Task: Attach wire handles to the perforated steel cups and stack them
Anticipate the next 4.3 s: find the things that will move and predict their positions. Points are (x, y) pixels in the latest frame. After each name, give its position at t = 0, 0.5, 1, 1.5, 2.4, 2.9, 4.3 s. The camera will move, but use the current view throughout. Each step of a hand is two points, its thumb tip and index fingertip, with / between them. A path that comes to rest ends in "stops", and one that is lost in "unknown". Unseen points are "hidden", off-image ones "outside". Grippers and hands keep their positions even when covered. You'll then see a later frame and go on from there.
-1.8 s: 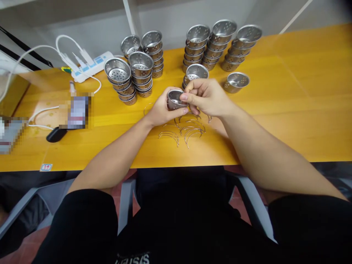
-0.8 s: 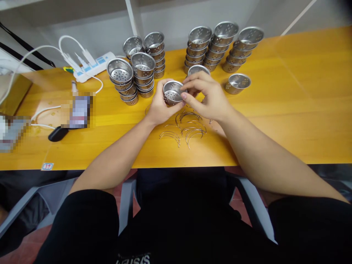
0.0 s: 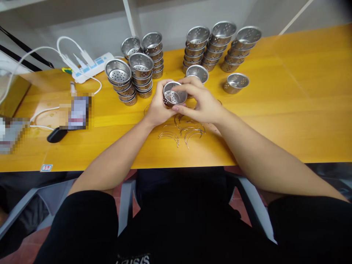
perforated steel cup: (174, 94) (206, 62) (199, 71) stops
perforated steel cup: (236, 83) (236, 83) (236, 83) (236, 83) (232, 82) (230, 50) (172, 91)
left hand: (183, 109)/(173, 80) (182, 108)/(176, 80) (185, 112)/(181, 83) (183, 112)/(180, 84) (181, 110)/(180, 84) (180, 105)/(169, 72) (178, 104)/(170, 77)
right hand: (171, 114)/(168, 94) (196, 77)/(210, 44) (189, 84)/(200, 56) (193, 81)/(200, 59) (221, 77)/(235, 67) (186, 111)/(180, 81) (185, 115)/(183, 117)

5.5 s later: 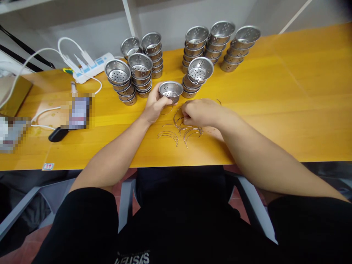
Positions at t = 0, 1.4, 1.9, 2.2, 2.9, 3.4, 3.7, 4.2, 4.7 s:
perforated steel cup: (171, 92) (170, 91) (174, 101) (174, 98) (176, 101) (169, 90) (169, 91) (167, 91) (168, 88)
curved wire handle: (179, 117) (178, 112) (186, 86) (187, 80) (188, 96) (182, 101) stops
left hand: (168, 100)/(171, 84) (170, 101)/(169, 83) (172, 114)/(180, 94) (174, 109)/(178, 94) (175, 121)/(181, 94) (176, 105)/(172, 80) (176, 107)/(172, 83) (179, 102)/(170, 83) (174, 102)/(167, 76)
right hand: (186, 120)/(187, 121) (180, 109)/(180, 110) (186, 75)/(184, 79) (187, 73)/(192, 77) (179, 92)/(180, 91) (181, 107)/(186, 101) (182, 108)/(187, 103) (181, 111)/(184, 105) (183, 108)/(184, 103)

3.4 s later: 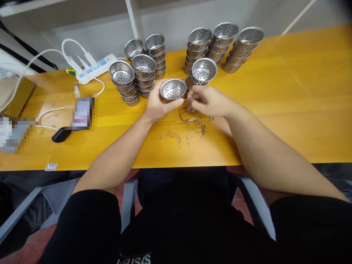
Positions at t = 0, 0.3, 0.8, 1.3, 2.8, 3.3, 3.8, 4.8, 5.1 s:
perforated steel cup: (173, 91) (173, 92) (170, 92) (171, 89) (179, 99) (181, 102) (177, 99) (177, 100) (174, 96)
curved wire handle: (185, 102) (185, 101) (184, 104) (184, 101) (186, 94) (185, 95) (185, 99) (182, 102) (178, 98)
left hand: (179, 106)/(175, 81) (179, 108)/(174, 84) (182, 103)/(173, 84) (177, 102)/(170, 77) (190, 115)/(181, 90) (191, 116)/(184, 94) (183, 118)/(183, 91) (185, 115)/(182, 92) (181, 109)/(176, 86)
right hand: (184, 108)/(189, 102) (186, 109)/(190, 103) (184, 112)/(187, 105) (186, 108)/(187, 103) (177, 94)/(186, 92) (178, 94)/(184, 95) (187, 109)/(189, 101) (183, 110)/(188, 101) (180, 107)/(180, 91)

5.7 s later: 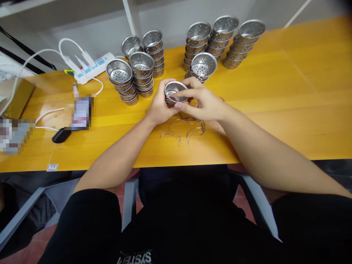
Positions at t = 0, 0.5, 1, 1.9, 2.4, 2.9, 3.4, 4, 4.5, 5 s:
perforated steel cup: (175, 93) (176, 91) (209, 54) (205, 60) (200, 65) (198, 63) (199, 62) (209, 58) (207, 59) (201, 64)
short stack of steel cups: (190, 75) (190, 75) (190, 75) (190, 75) (187, 87) (188, 85) (190, 83) (194, 80) stops
left hand: (181, 109)/(173, 77) (180, 109)/(171, 74) (182, 103)/(176, 78) (181, 105)/(177, 83) (184, 108)/(183, 80) (186, 108)/(185, 84) (185, 110)/(185, 85) (185, 111)/(185, 87) (184, 106)/(186, 87) (183, 104)/(188, 95)
right hand: (173, 112)/(169, 99) (175, 110)/(175, 73) (198, 74)/(210, 37) (186, 98)/(185, 61) (188, 97)/(184, 65) (189, 95)/(182, 67) (178, 95)/(184, 55) (184, 92)/(186, 59) (179, 101)/(187, 53) (199, 76)/(206, 34)

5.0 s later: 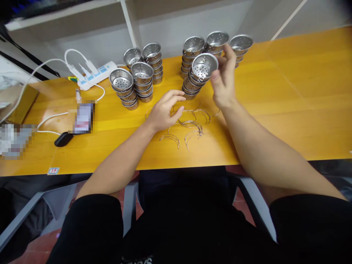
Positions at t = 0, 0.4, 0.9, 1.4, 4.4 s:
perforated steel cup: (204, 67) (204, 67) (204, 67) (204, 67) (179, 91)
short stack of steel cups: (192, 87) (192, 87) (192, 87) (192, 87) (179, 107)
stack of steel cups: (156, 68) (156, 68) (156, 69) (170, 82) (158, 81)
perforated steel cup: (152, 51) (152, 51) (152, 55) (167, 70) (171, 69)
left hand: (181, 108)/(186, 101) (182, 111)/(186, 108) (181, 111)/(184, 109) (180, 105)/(183, 101) (183, 115)/(177, 92)
right hand: (194, 84)/(200, 47) (183, 47)/(179, 31) (161, 63)/(161, 57) (164, 86)/(176, 79) unknown

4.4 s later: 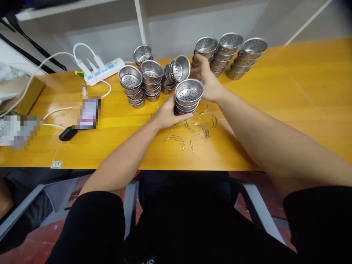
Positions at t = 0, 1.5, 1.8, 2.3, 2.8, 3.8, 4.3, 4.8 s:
perforated steel cup: (181, 69) hidden (173, 76) (178, 79) (174, 91) stops

